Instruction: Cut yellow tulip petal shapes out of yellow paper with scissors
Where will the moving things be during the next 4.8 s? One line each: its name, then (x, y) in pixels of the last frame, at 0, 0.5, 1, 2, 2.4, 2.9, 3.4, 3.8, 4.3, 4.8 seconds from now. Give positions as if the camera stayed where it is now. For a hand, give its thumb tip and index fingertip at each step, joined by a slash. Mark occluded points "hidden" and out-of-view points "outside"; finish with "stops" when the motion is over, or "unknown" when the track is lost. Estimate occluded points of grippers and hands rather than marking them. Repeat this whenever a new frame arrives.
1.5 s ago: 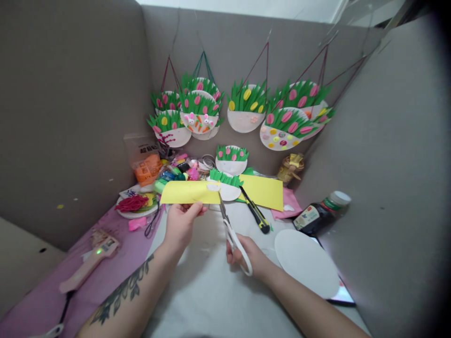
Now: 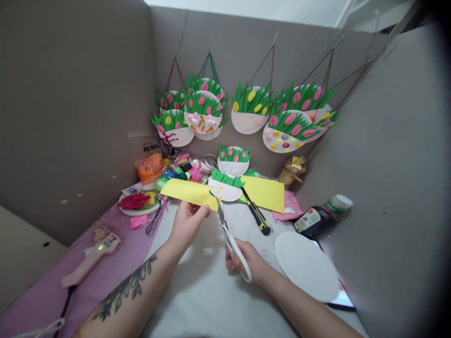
yellow paper sheet with cutouts: (190, 192) (189, 190) (192, 188) (197, 189) (199, 190) (201, 191) (204, 191) (209, 192) (220, 186) (229, 172)
white-handled scissors: (228, 234) (229, 235) (229, 237) (229, 239) (230, 239) (231, 239) (231, 239) (231, 238) (235, 234) (236, 216)
left hand: (210, 205)/(206, 200) (208, 205)/(203, 198) (207, 206)/(202, 195) (207, 209)/(205, 195) (208, 211)/(206, 195) (208, 212)/(208, 192) (207, 213)/(206, 194) (208, 215)/(210, 193) (214, 202)/(218, 183) (220, 184)/(223, 169)
right hand: (226, 262)/(228, 259) (231, 265)/(230, 259) (234, 269)/(230, 263) (235, 269)/(231, 263) (237, 270)/(234, 264) (239, 270)/(235, 264) (240, 271)/(236, 265) (242, 270)/(237, 264) (240, 262)/(239, 257) (235, 237)/(237, 237)

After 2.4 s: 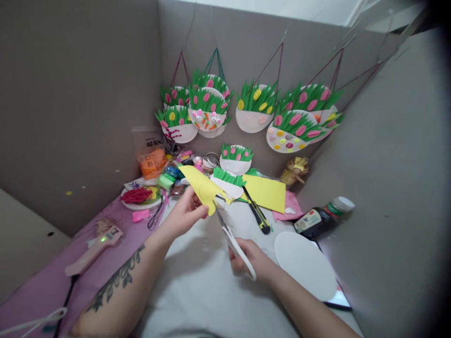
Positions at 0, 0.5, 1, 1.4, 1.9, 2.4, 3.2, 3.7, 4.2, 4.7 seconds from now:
yellow paper sheet with cutouts: (202, 186) (204, 188) (207, 188) (211, 189) (223, 184) (232, 170) (234, 171) (234, 175) (233, 180) (237, 177)
white-handled scissors: (230, 236) (231, 236) (232, 236) (232, 235) (236, 231) (238, 213) (240, 214) stops
left hand: (210, 208)/(209, 192) (210, 209)/(211, 188) (209, 209)/(209, 190) (211, 211)/(213, 190) (217, 198)/(221, 180) (223, 181)/(226, 166) (229, 184)/(231, 169) (225, 185)/(230, 171) (222, 183)/(228, 171) (231, 185)/(224, 195)
right hand: (237, 266)/(233, 260) (239, 267)/(235, 260) (239, 267)/(236, 261) (242, 266)/(237, 260) (240, 258)/(239, 254) (236, 234)/(238, 234) (237, 238)/(237, 233) (242, 239)/(241, 235) stops

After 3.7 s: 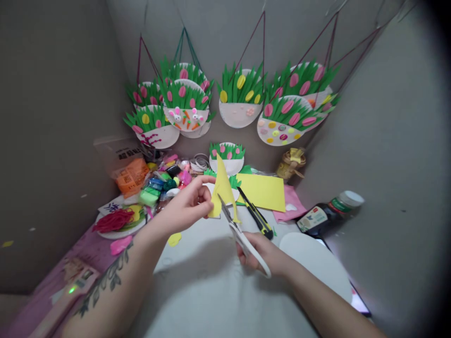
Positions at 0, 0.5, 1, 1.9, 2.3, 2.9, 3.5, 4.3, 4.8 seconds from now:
yellow paper sheet with cutouts: (224, 189) (224, 196) (228, 190) (232, 199) (233, 200) (235, 203) (238, 209) (244, 220) (241, 219)
left hand: (214, 204)/(219, 184) (211, 201)/(216, 185) (221, 202)/(215, 215) (223, 207)/(217, 220) (223, 208)/(217, 220) (223, 210)/(217, 222) (222, 209)/(216, 222) (217, 205)/(213, 217) (221, 198)/(212, 211)
right hand: (243, 263)/(242, 257) (245, 263)/(244, 258) (245, 261)/(242, 256) (247, 262)/(240, 253) (248, 263)/(240, 254) (249, 262)/(243, 255) (253, 264)/(245, 258) (252, 265)/(248, 259) (246, 260)/(247, 254)

